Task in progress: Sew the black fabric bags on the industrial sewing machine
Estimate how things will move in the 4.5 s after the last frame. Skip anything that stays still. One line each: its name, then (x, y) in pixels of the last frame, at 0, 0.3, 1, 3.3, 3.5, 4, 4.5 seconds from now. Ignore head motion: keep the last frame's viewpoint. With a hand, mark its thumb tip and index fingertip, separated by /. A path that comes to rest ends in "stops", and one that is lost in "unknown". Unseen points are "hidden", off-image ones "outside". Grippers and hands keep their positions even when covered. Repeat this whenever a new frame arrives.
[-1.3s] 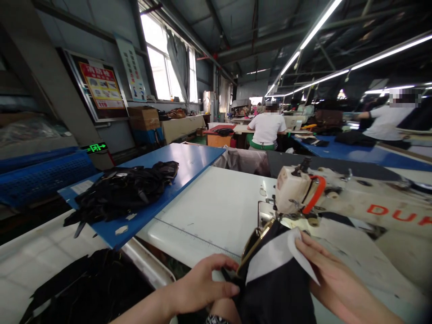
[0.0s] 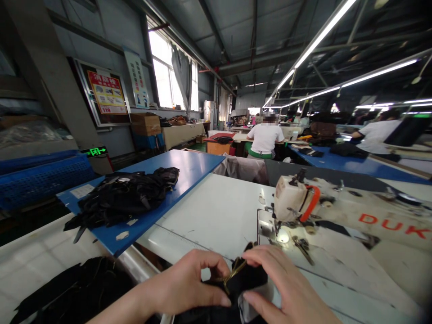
black fabric bag with brass zipper and white strip: (233, 295) (218, 289) (230, 273) (245, 213) (245, 213) (247, 211) (243, 214)
small black fabric tab: hidden hidden hidden hidden hidden (319, 250) (265, 267)
left hand: (231, 305)/(227, 289) (221, 268)/(223, 258) (229, 273)/(225, 265) (257, 236)/(259, 239) (255, 235)/(258, 239) (257, 242)/(264, 236) (259, 271)/(267, 268)
right hand: (255, 290)/(244, 272) (251, 267)/(255, 276) (243, 239)/(245, 242) unknown

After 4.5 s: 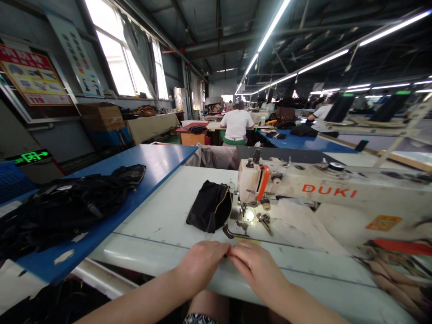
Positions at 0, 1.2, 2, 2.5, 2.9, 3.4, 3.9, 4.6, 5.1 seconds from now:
black fabric bag with brass zipper and white strip: (211, 206) (211, 206) (222, 191) (223, 192) (226, 195) (234, 199) (239, 205) (243, 209) (251, 212)
left hand: (224, 256)/(232, 251) (205, 222)/(215, 228) (233, 211)/(236, 210) (230, 213)/(236, 211) (231, 215)/(239, 213) (234, 220)/(240, 218) (225, 214)/(233, 210) (231, 223)/(242, 218) (232, 223)/(239, 222)
right hand: (233, 256)/(227, 260) (255, 232)/(247, 229) (257, 209)/(256, 214) (255, 210)/(254, 211) (260, 211)/(258, 214) (270, 210)/(268, 218) (272, 211)/(269, 217) (260, 213)/(255, 219) (266, 225)/(264, 229)

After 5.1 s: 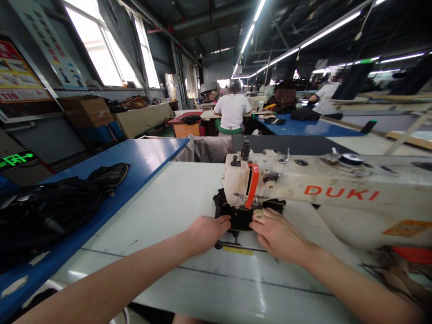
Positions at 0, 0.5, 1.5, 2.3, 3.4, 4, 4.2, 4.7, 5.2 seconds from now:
left hand: (219, 230)/(228, 228) (225, 223)/(230, 221) (223, 218)/(226, 220) (222, 228)/(230, 223) (229, 234)/(232, 232) stops
right hand: (259, 231)/(257, 236) (251, 222)/(245, 223) (251, 219)/(246, 219) (257, 233)/(240, 223) (247, 219)/(246, 226) (247, 221)/(243, 223) (247, 221)/(241, 220) (249, 233)/(239, 228) (249, 231)/(239, 226)

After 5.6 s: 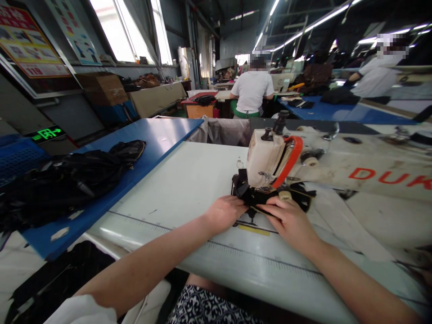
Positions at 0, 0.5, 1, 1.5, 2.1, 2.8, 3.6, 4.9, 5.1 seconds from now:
left hand: (245, 212)/(248, 212) (246, 213)/(243, 214) (245, 212)/(244, 213) (252, 213)/(254, 211) stops
right hand: (267, 213)/(257, 207) (269, 215)/(255, 210) (268, 215)/(257, 212) (267, 218)/(258, 216) (266, 215)/(256, 210) (265, 214)/(257, 210) (264, 212)/(256, 209) (266, 205)/(259, 200) (266, 206)/(258, 198)

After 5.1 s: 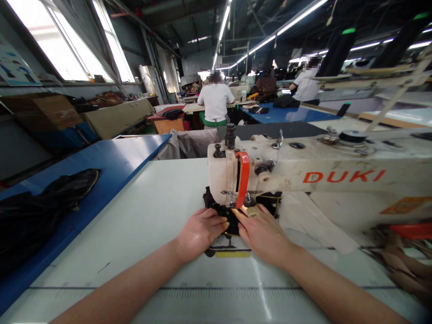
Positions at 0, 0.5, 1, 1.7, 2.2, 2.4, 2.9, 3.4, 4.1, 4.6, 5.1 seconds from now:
right hand: (240, 221)/(231, 214) (241, 229)/(231, 224) (241, 229)/(230, 225) (241, 228)/(231, 222) stops

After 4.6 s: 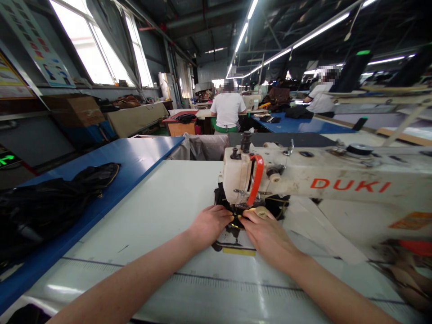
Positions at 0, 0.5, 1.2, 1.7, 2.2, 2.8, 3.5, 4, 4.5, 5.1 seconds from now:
black fabric bag with brass zipper and white strip: (239, 212) (239, 212) (238, 212) (238, 209) (213, 185) (190, 192) (179, 213) (74, 254) (95, 270) (118, 270)
left hand: (230, 223)/(234, 221) (231, 222)/(234, 221) (231, 223)/(233, 221) (231, 223)/(233, 221) (212, 206)/(210, 209) (193, 197)/(195, 198) (180, 213)/(182, 213) (89, 171)/(104, 182) (69, 191)/(88, 198) (77, 241)/(88, 227)
right hand: (247, 226)/(239, 222) (246, 225)/(238, 221) (247, 226)/(238, 219) (247, 226)/(239, 219) (256, 221)/(246, 213) (242, 261)/(228, 266) (215, 222)/(213, 218) (189, 235)/(186, 224) (171, 250)/(171, 230) (169, 247)/(171, 238)

